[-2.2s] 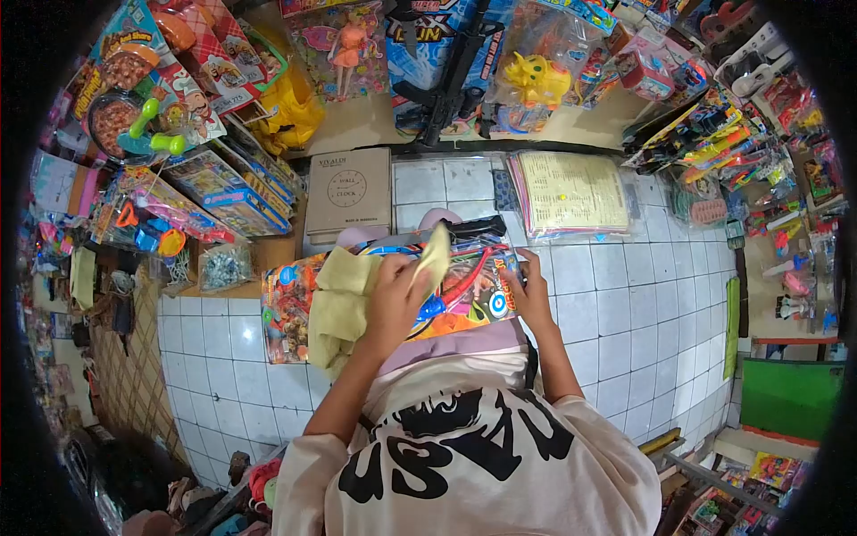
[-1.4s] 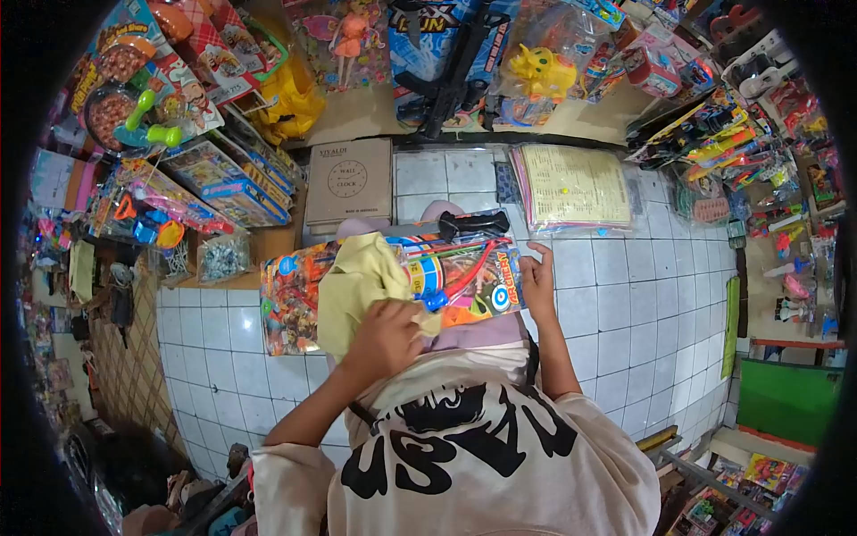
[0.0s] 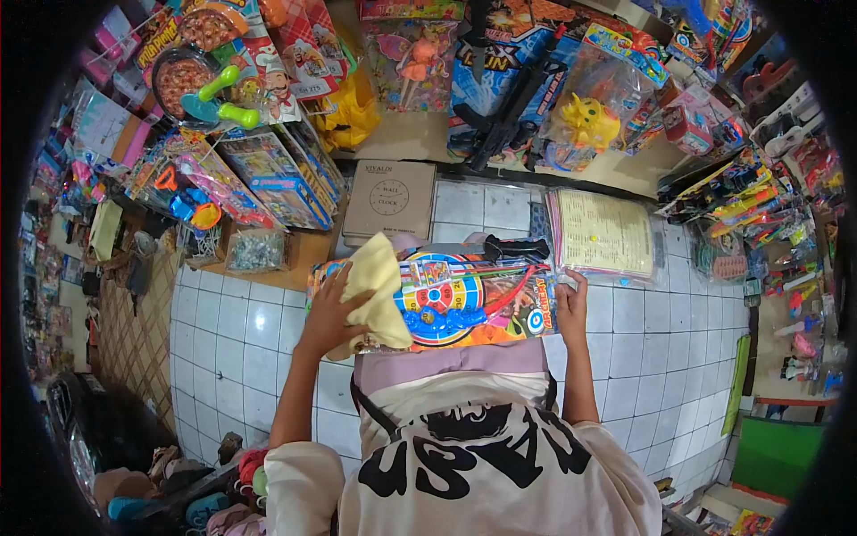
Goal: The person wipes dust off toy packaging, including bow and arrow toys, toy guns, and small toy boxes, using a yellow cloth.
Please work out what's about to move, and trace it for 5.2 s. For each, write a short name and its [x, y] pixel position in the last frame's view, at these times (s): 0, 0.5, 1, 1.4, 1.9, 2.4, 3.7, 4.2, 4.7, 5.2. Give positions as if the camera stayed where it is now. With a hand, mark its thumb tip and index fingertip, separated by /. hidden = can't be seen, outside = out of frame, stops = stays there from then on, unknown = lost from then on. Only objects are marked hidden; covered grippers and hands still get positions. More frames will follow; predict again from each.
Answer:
yellow cloth: [374, 292] [389, 162] [525, 49] [518, 41] [525, 206] stops
archery toy pack with blue bow grip: [431, 301] [429, 304] [458, 284] [453, 284] [471, 247] [528, 170] [756, 241] [741, 250] [732, 265] [748, 278]
left hand: [365, 330]/[371, 292] [378, 194]/[379, 152] [566, 41]/outside [525, 7]/outside [330, 324]/[323, 318] [476, 207]/[460, 178] [702, 47]/[677, 18] [711, 56]/[706, 51] [728, 73]/[720, 62] [735, 89]/[730, 72]
right hand: [559, 287]/[565, 272] [554, 289]/[560, 274] [571, 293]/[577, 281] [559, 291]/[562, 281] [590, 300]/[587, 288] [611, 316]/[613, 302] [737, 293]/[739, 288] [723, 300]/[723, 297] [713, 313]/[715, 307] [726, 331]/[728, 325]

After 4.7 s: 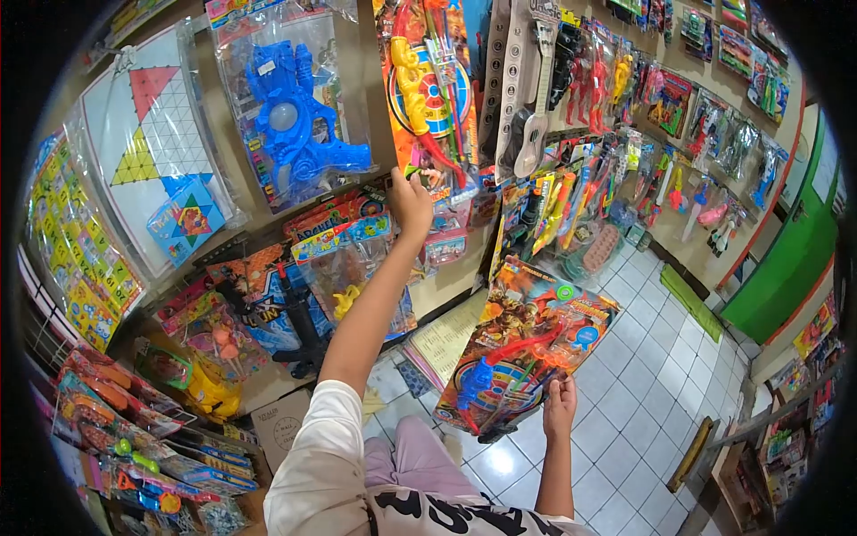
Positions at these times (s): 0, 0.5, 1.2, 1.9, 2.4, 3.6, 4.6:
archery toy pack with blue bow grip: [526, 348] [544, 356] [503, 125] [426, 79] [426, 86] [368, 71] [368, 71]
archery toy pack with yellow bow grip: [428, 83] [449, 94] [273, 175] [251, 244] [250, 258] [294, 254] [447, 74]
left hand: [415, 173]/[404, 167] [425, 185]/[413, 171] [302, 335]/[288, 319] [306, 388]/[285, 375] [308, 391]/[287, 382] [339, 406]/[322, 391] [416, 188]/[413, 171]
right hand: [554, 381]/[554, 373] [576, 385]/[576, 377] [572, 106]/[575, 95] [479, 44]/[480, 38] [475, 51]/[473, 46] [449, 172]/[438, 163] [505, 235]/[520, 198]

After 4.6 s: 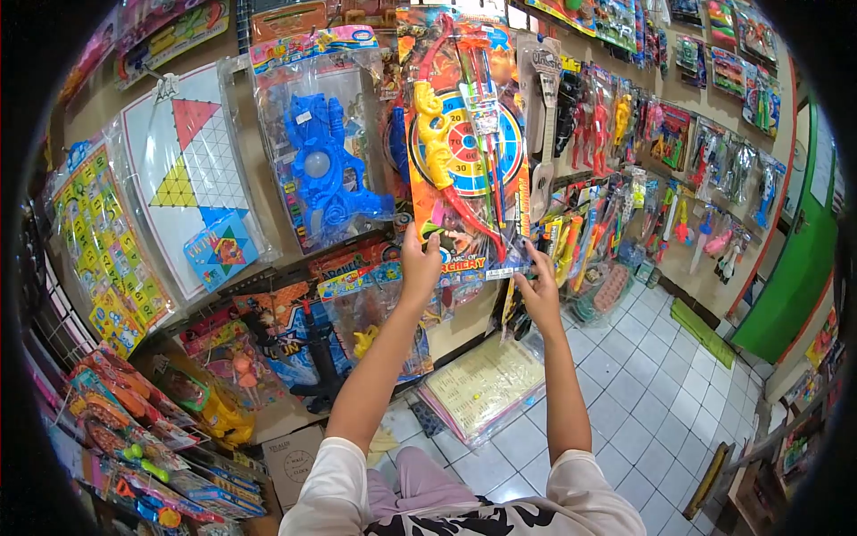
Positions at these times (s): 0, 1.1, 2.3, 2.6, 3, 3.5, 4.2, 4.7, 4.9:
archery toy pack with yellow bow grip: [463, 131] [429, 132] [443, 188] stops
pink packaged toy money box: [462, 292] [462, 292] [452, 279] [469, 295] [308, 437] [399, 416] [465, 421] stops
left hand: [436, 235]/[433, 219] [420, 250]/[399, 233] [321, 475]/[323, 475] [333, 477]/[335, 477] [287, 506]/[290, 500] [357, 459]/[351, 454] [380, 451]/[379, 452] [382, 450]/[375, 441] [378, 441]/[369, 434]
right hand: [516, 277]/[528, 242] [494, 410]/[492, 398] [454, 301]/[491, 273] [474, 312]/[510, 281] [374, 452]/[361, 382] [419, 447]/[444, 399] [462, 443]/[486, 404] [454, 446]/[483, 407] [451, 445]/[483, 404]

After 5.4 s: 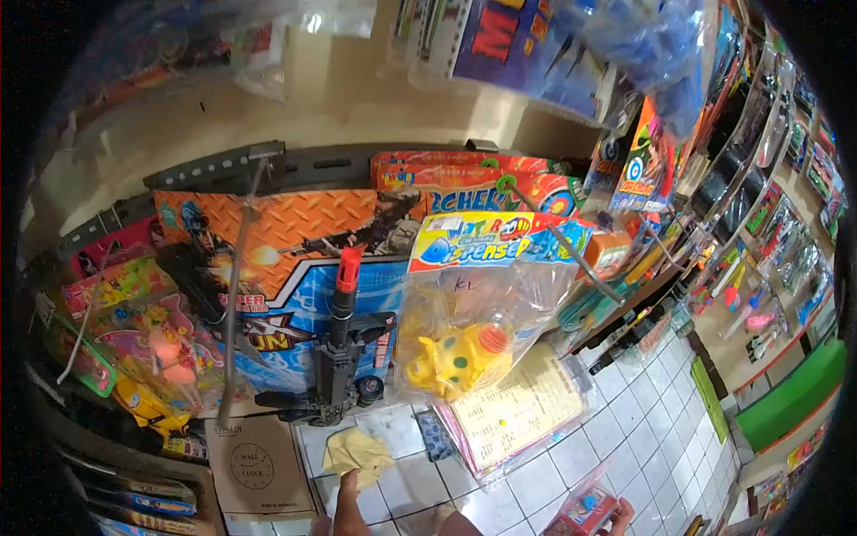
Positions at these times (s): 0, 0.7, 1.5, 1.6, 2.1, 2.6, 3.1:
yellow cloth: [358, 454] [357, 454] [286, 528] outside hidden outside hidden
pink packaged toy money box: [585, 508] [559, 509] outside outside outside stops
left hand: [361, 470]/[350, 463] [354, 463]/[356, 460] outside/[243, 519] outside unknown
right hand: outside/[622, 499] outside/[590, 496] unknown

